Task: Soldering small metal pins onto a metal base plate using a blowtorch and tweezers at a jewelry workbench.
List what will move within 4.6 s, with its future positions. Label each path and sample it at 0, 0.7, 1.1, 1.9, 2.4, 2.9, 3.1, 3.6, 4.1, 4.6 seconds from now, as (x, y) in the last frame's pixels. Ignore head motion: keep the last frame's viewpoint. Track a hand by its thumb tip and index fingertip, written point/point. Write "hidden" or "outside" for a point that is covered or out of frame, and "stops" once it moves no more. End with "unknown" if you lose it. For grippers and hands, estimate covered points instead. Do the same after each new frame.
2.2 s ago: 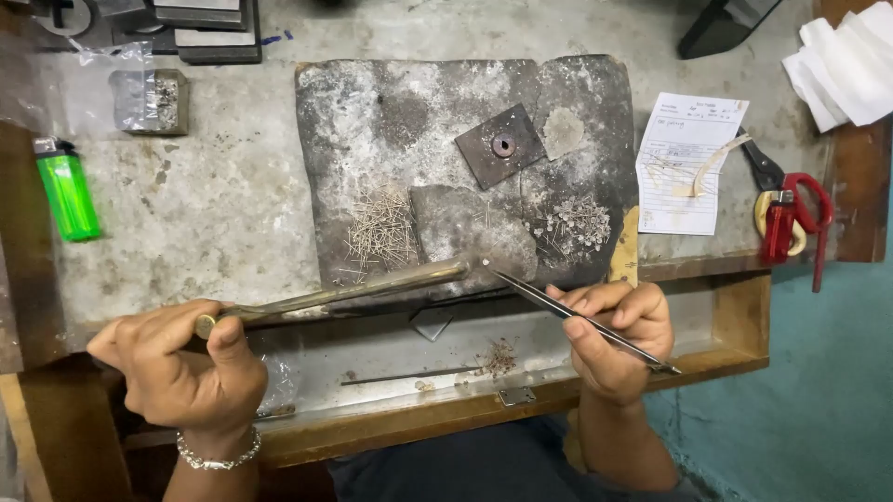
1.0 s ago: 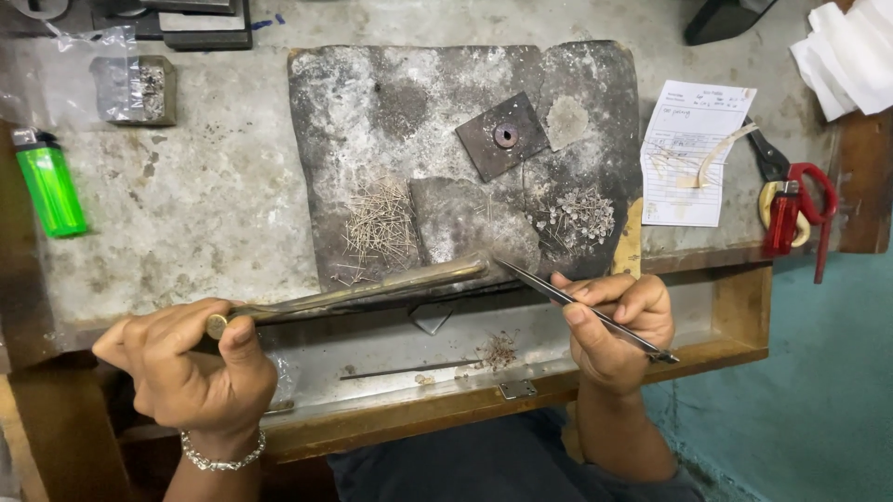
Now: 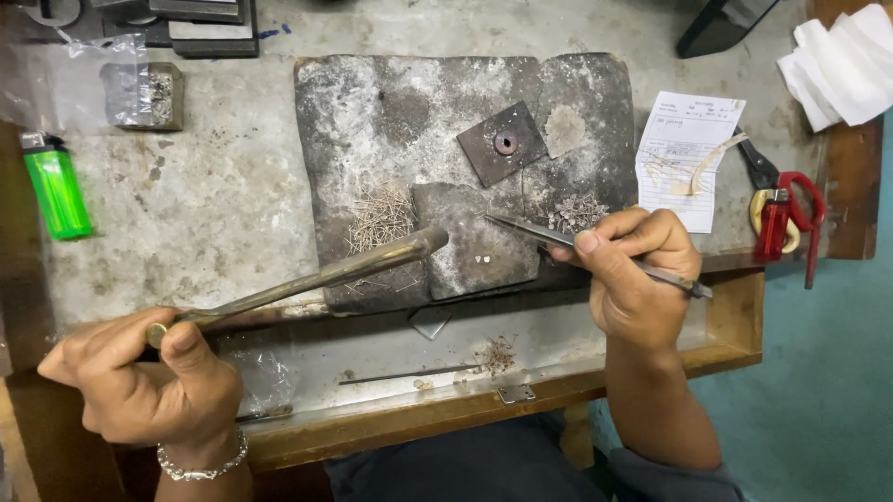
brass blowtorch: (297, 286) (302, 286) (326, 302) (341, 300) (329, 297) (329, 299) (343, 302) stops
steel tweezers: (597, 254) (606, 250) (590, 304) (575, 310) (574, 311) stops
left hand: (173, 327)/(161, 327) (180, 323)/(169, 323) (218, 324)/(215, 324) (233, 317)/(226, 315) (220, 321)/(209, 313) (220, 317)/(206, 312) (230, 317)/(221, 312) stops
right hand: (585, 239)/(618, 256) (578, 251)/(613, 249) (586, 313)/(607, 310) (572, 325)/(594, 318) (569, 328)/(592, 319) (567, 328)/(590, 319) stops

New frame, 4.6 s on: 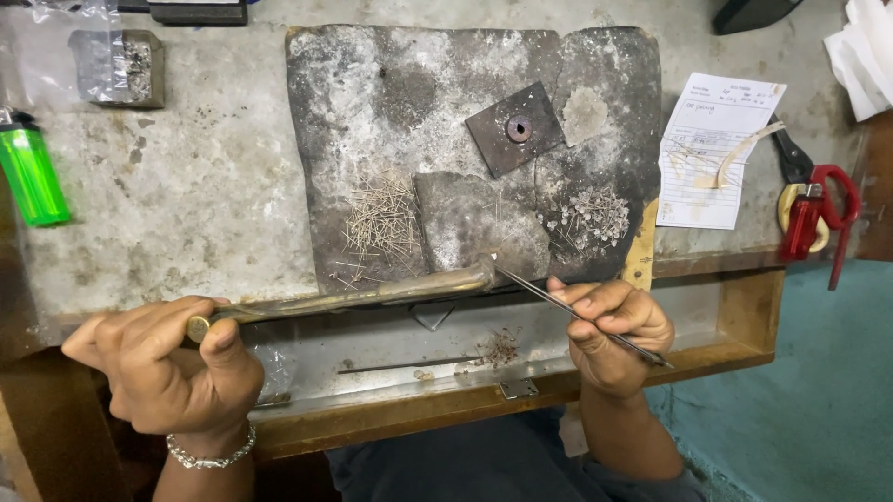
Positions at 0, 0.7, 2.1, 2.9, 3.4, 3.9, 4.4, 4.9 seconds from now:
brass blowtorch: (339, 300) (308, 297) (297, 292) (296, 289) (302, 275) (291, 281) (293, 279) (287, 276)
steel tweezers: (583, 318) (579, 314) (627, 216) (631, 179) (640, 211) (606, 254) (612, 220) (619, 207)
left hand: (219, 322)/(207, 315) (184, 328)/(168, 316) (169, 330)/(158, 323) (168, 329)/(159, 323) (165, 325)/(156, 317) (150, 335)/(143, 325) (152, 335)/(158, 326) (143, 335)/(141, 326)
right hand: (574, 333)/(601, 326) (573, 332)/(600, 324) (610, 197)/(649, 218) (600, 162)/(647, 173) (613, 212)/(656, 207) (571, 275)/(604, 263) (593, 200)/(632, 221) (593, 188)/(638, 210)

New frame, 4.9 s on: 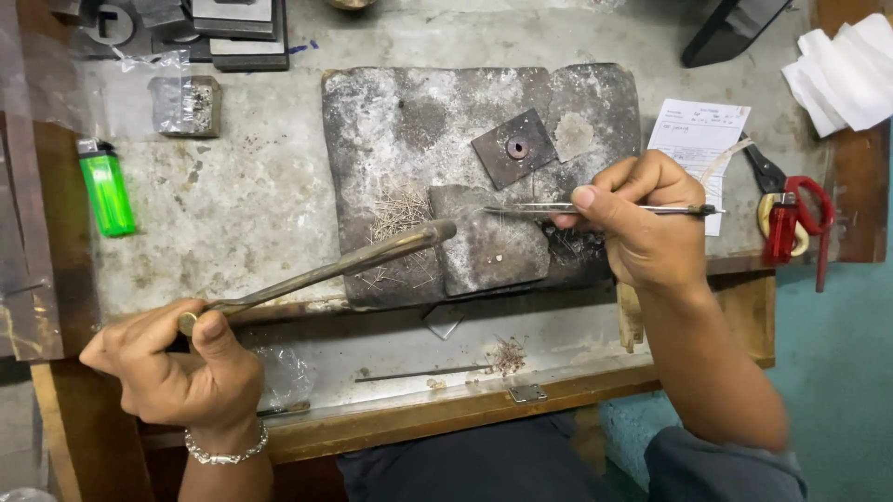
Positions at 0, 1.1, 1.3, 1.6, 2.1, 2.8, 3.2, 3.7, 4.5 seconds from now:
brass blowtorch: (320, 273) (355, 288) (364, 296) (370, 298) (368, 298) (369, 299) (361, 295) (369, 297) (373, 297)
steel tweezers: (603, 209) (623, 303) (605, 303) (601, 302) (594, 303) stops
left hand: (205, 317)/(197, 315) (247, 317)/(243, 318) (265, 314)/(257, 314) (265, 309)/(261, 312) (270, 314)/(260, 307) (267, 312)/(257, 309) (269, 309)/(259, 304) stops
right hand: (580, 194)/(619, 210) (608, 312)/(632, 307) (594, 314)/(617, 307) (593, 316)/(618, 310) (595, 320)/(616, 310) stops

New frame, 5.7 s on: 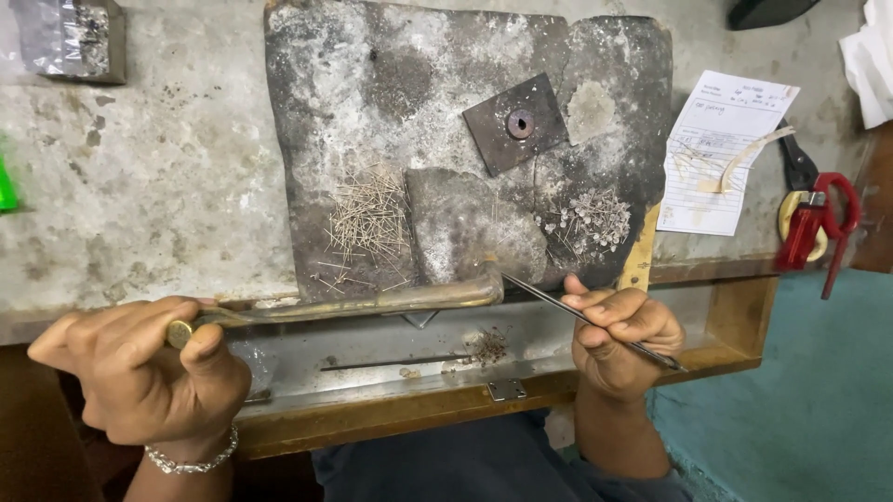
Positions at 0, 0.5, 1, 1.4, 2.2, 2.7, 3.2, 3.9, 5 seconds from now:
brass blowtorch: (333, 308) (298, 306) (286, 303) (290, 302) (278, 298) (274, 300) (274, 294) (278, 293) (311, 300)
steel tweezers: (593, 322) (588, 320) (588, 322) (596, 336) (599, 321) (601, 341) (621, 305) (628, 280) (587, 298)
left hand: (197, 323)/(197, 315) (157, 338)/(143, 330) (143, 344)/(127, 324) (140, 347)/(126, 336) (132, 345)/(131, 327) (117, 345)/(133, 336) (118, 344)/(132, 334) (121, 346)/(123, 335) (168, 325)/(169, 315)
right hand: (590, 344)/(614, 329) (591, 345)/(613, 330) (589, 350)/(615, 334) (582, 350)/(618, 342) (559, 306)/(604, 330) (562, 334)/(596, 353) (612, 291)/(646, 310) (610, 281)/(643, 287) (587, 309)/(611, 304)

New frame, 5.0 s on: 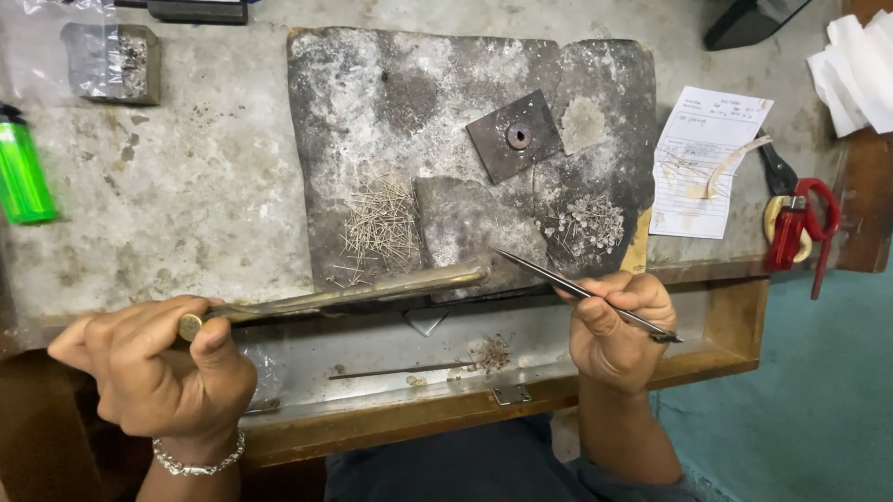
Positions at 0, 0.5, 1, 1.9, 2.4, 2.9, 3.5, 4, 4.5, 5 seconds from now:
brass blowtorch: (331, 298) (333, 299) (332, 300) (334, 299) (320, 300) (302, 296) (309, 289) stops
steel tweezers: (587, 296) (585, 295) (588, 295) (588, 296) (585, 296) (585, 294) (579, 385) (638, 346) (565, 336) (561, 335)
left hand: (203, 319)/(199, 313) (207, 318)/(198, 313) (208, 319)/(200, 312) (208, 315)/(202, 312) (190, 318)/(196, 317) (177, 327)/(161, 324) (183, 334)/(165, 326) (172, 334)/(165, 327) (170, 334)/(170, 329) (182, 328)/(174, 325)
right hand: (588, 306)/(611, 300) (589, 304)/(608, 299) (589, 306)/(606, 298) (591, 307)/(608, 299) (590, 310)/(606, 301) (596, 306)/(612, 300) (559, 376)/(580, 385) (611, 361)/(661, 361) (560, 373)/(569, 367) (546, 357)/(570, 369)

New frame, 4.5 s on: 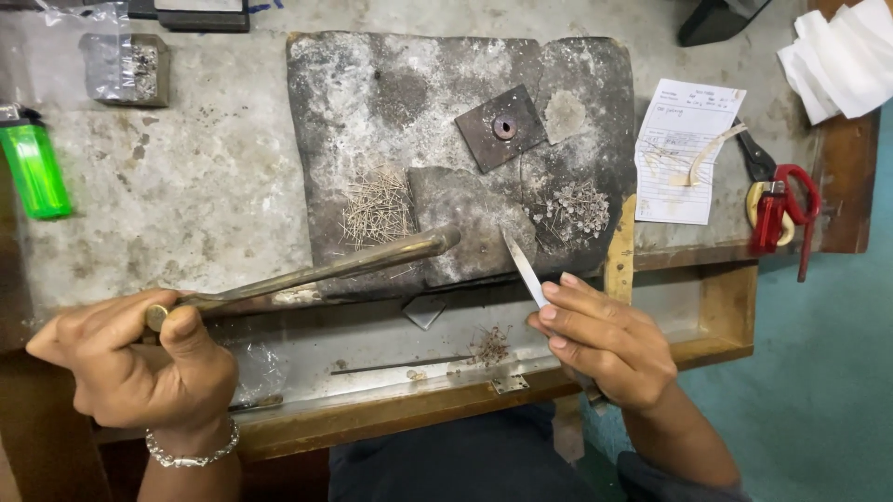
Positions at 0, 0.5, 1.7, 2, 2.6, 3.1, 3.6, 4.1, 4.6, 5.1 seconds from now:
brass blowtorch: (306, 275) (310, 272) (322, 276) (331, 276) (343, 281) (339, 283) stops
steel tweezers: (550, 311) (547, 310) (628, 293) (604, 273) (583, 278) stops
left hand: (177, 311)/(176, 312) (189, 305)/(180, 308) (203, 299)/(197, 301) (215, 298)/(211, 301) (232, 297)/(223, 293) (230, 301)/(224, 295) (231, 303)/(227, 306) (233, 303)/(226, 304) stops
right hand: (547, 346)/(555, 340) (534, 333)/(555, 342) (617, 299)/(650, 297) (611, 278)/(634, 275) (589, 287)/(613, 283) stops

